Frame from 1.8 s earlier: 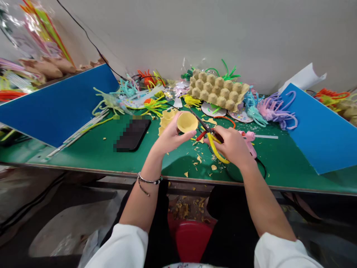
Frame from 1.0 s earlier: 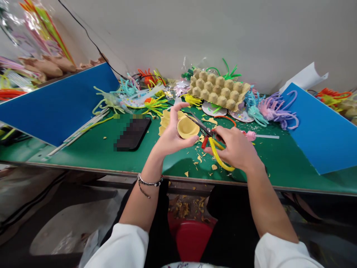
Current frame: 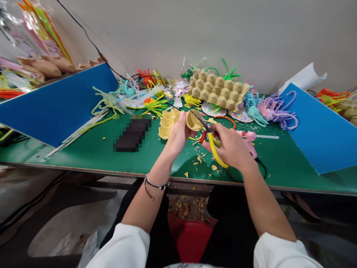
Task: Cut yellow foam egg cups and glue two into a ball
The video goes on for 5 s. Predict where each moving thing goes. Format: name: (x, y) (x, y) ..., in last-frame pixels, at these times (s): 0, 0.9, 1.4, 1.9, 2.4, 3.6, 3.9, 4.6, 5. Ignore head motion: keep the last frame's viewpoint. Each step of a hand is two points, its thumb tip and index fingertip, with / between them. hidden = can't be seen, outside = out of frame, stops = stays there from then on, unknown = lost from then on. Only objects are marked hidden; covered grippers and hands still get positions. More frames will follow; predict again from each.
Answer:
single yellow egg cup: (194, 121) (195, 118) (192, 120) (192, 118) (191, 116) stops
scissors with yellow and red handles: (211, 134) (215, 133) (215, 135) (217, 132) (216, 133) (218, 131) (215, 133) (215, 132) (217, 131)
left hand: (184, 108)/(201, 117) (187, 117)/(193, 115) (182, 115)/(189, 116) (181, 109)/(191, 112) (183, 122)/(190, 110) (187, 127)/(183, 108) (196, 133)/(186, 112) (191, 128)/(182, 115) (188, 128)/(184, 112)
right hand: (200, 141)/(213, 140) (205, 138)/(219, 140) (205, 141)/(225, 143) (208, 135)/(223, 140) (203, 140)/(220, 139) (204, 139)/(220, 137) (203, 140)/(218, 139) (207, 134)/(225, 141) (203, 140)/(221, 137)

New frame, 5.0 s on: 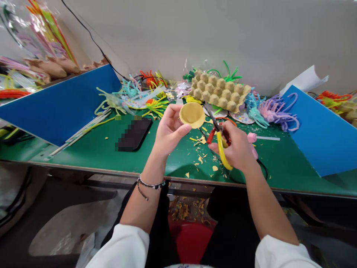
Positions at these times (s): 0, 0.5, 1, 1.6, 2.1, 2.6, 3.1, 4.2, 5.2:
single yellow egg cup: (192, 115) (192, 117) (191, 110) (187, 123) (184, 129) (185, 127) (191, 120) stops
scissors with yellow and red handles: (218, 132) (217, 134) (216, 132) (213, 136) (211, 140) (211, 139) (214, 135) stops
left hand: (190, 128)/(185, 113) (188, 128)/(187, 113) (183, 111)/(191, 106) (170, 104)/(187, 116) (166, 103)/(188, 116) (177, 113)/(191, 120) (194, 128)/(194, 126) (186, 127)/(192, 130) (186, 125)/(184, 134)
right hand: (204, 141)/(222, 138) (205, 138)/(224, 142) (206, 133)/(223, 142) (202, 144)/(216, 140) (201, 149)/(214, 146) (202, 142)/(219, 146) (204, 140)/(219, 143) (201, 148)/(217, 142) (203, 146)/(217, 146)

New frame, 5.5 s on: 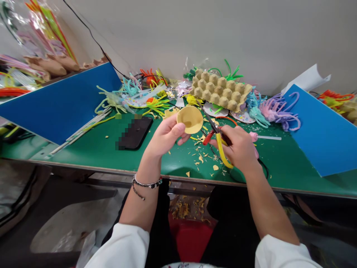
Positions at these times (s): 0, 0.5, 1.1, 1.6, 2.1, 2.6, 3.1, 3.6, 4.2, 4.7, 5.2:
single yellow egg cup: (190, 120) (185, 127) (189, 117) (194, 122) (193, 122) (192, 123) (191, 122) (188, 126) (192, 145) (190, 134) (179, 141)
scissors with yellow and red handles: (217, 132) (210, 137) (210, 135) (213, 134) (213, 135) (212, 136) (216, 133) (211, 137) (232, 123) (225, 125) (212, 134)
yellow egg tray section: (170, 114) (170, 114) (170, 114) (170, 114) (170, 114) (170, 114) (170, 114) (170, 114) (170, 114) (170, 114) (176, 120)
left hand: (184, 124)/(183, 133) (171, 107)/(196, 126) (178, 104)/(197, 114) (188, 116)/(199, 127) (185, 113)/(197, 129) (185, 114)/(188, 133) (184, 110)/(192, 131) (172, 109)/(193, 121) (193, 150)/(197, 139) (186, 142)/(190, 131) (175, 135)/(174, 129)
right hand: (209, 137)/(224, 143) (199, 147)/(213, 139) (200, 139)/(215, 143) (202, 143)/(219, 141) (201, 143)/(218, 143) (201, 143)/(215, 143) (203, 141)/(219, 140) (202, 141)/(217, 143) (217, 128)/(230, 133) (211, 130)/(227, 136) (207, 134)/(217, 140)

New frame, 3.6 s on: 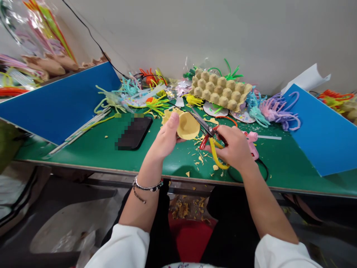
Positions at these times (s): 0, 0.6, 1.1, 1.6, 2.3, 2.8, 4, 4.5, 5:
single yellow egg cup: (188, 126) (192, 145) (190, 134) (178, 140) stops
scissors with yellow and red handles: (211, 137) (232, 123) (225, 125) (212, 134) (206, 142) (207, 144) (210, 156) stops
yellow egg tray section: (168, 117) (168, 117) (168, 117) (176, 119) (175, 120) (191, 101) (206, 121) (201, 125) (199, 136)
left hand: (172, 109)/(193, 121) (193, 150)/(197, 139) (186, 142)/(190, 131) (175, 135)/(174, 129) (176, 133)/(171, 125) (187, 122)/(184, 104) (208, 129)/(189, 95) (204, 128)/(191, 99) (205, 128)/(208, 114)
right hand: (202, 141)/(217, 143) (217, 128)/(230, 133) (211, 130)/(227, 136) (207, 134)/(217, 139) (208, 142)/(211, 143) (198, 135)/(199, 131) (214, 129)/(216, 131) (209, 132)/(212, 132) (202, 136)/(203, 135)

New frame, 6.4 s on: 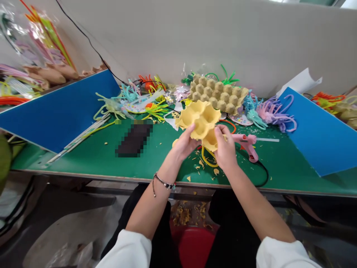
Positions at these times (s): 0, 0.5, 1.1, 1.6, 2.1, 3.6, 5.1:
yellow egg tray section: (200, 121) (195, 122) (197, 124) (196, 122) (191, 117) (193, 117) (191, 113)
left hand: (198, 119)/(204, 123) (207, 129)/(200, 124) (206, 137)/(203, 128) (207, 132)/(201, 126) (203, 128)/(196, 123) (205, 126)/(200, 121) (199, 120)/(193, 112)
right hand: (216, 126)/(214, 130) (207, 136)/(211, 146) (199, 142)/(207, 152) (203, 137)/(206, 148) (201, 136)/(203, 141) (200, 138)/(196, 141) (200, 136)/(202, 133)

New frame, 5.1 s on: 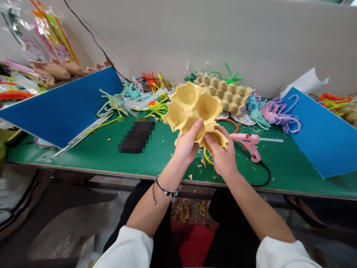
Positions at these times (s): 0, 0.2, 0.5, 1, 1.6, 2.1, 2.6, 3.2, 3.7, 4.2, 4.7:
yellow egg tray section: (194, 112) (194, 112) (194, 112) (191, 108) (187, 106) (176, 105) (177, 106) (179, 112) stops
left hand: (203, 118)/(196, 111) (203, 119)/(197, 111) (203, 119)/(201, 115) (202, 116)/(195, 109) (203, 118)/(195, 111) (191, 111)/(184, 107) (183, 110)/(184, 112) (185, 112)/(187, 116) unknown
right hand: (203, 134)/(205, 132) (205, 134)/(207, 130) (206, 134)/(210, 129) (207, 130)/(209, 127) (204, 128)/(205, 122) (193, 124)/(195, 121) (186, 121)/(188, 120) (189, 124)/(192, 122) (189, 125)/(190, 123) stops

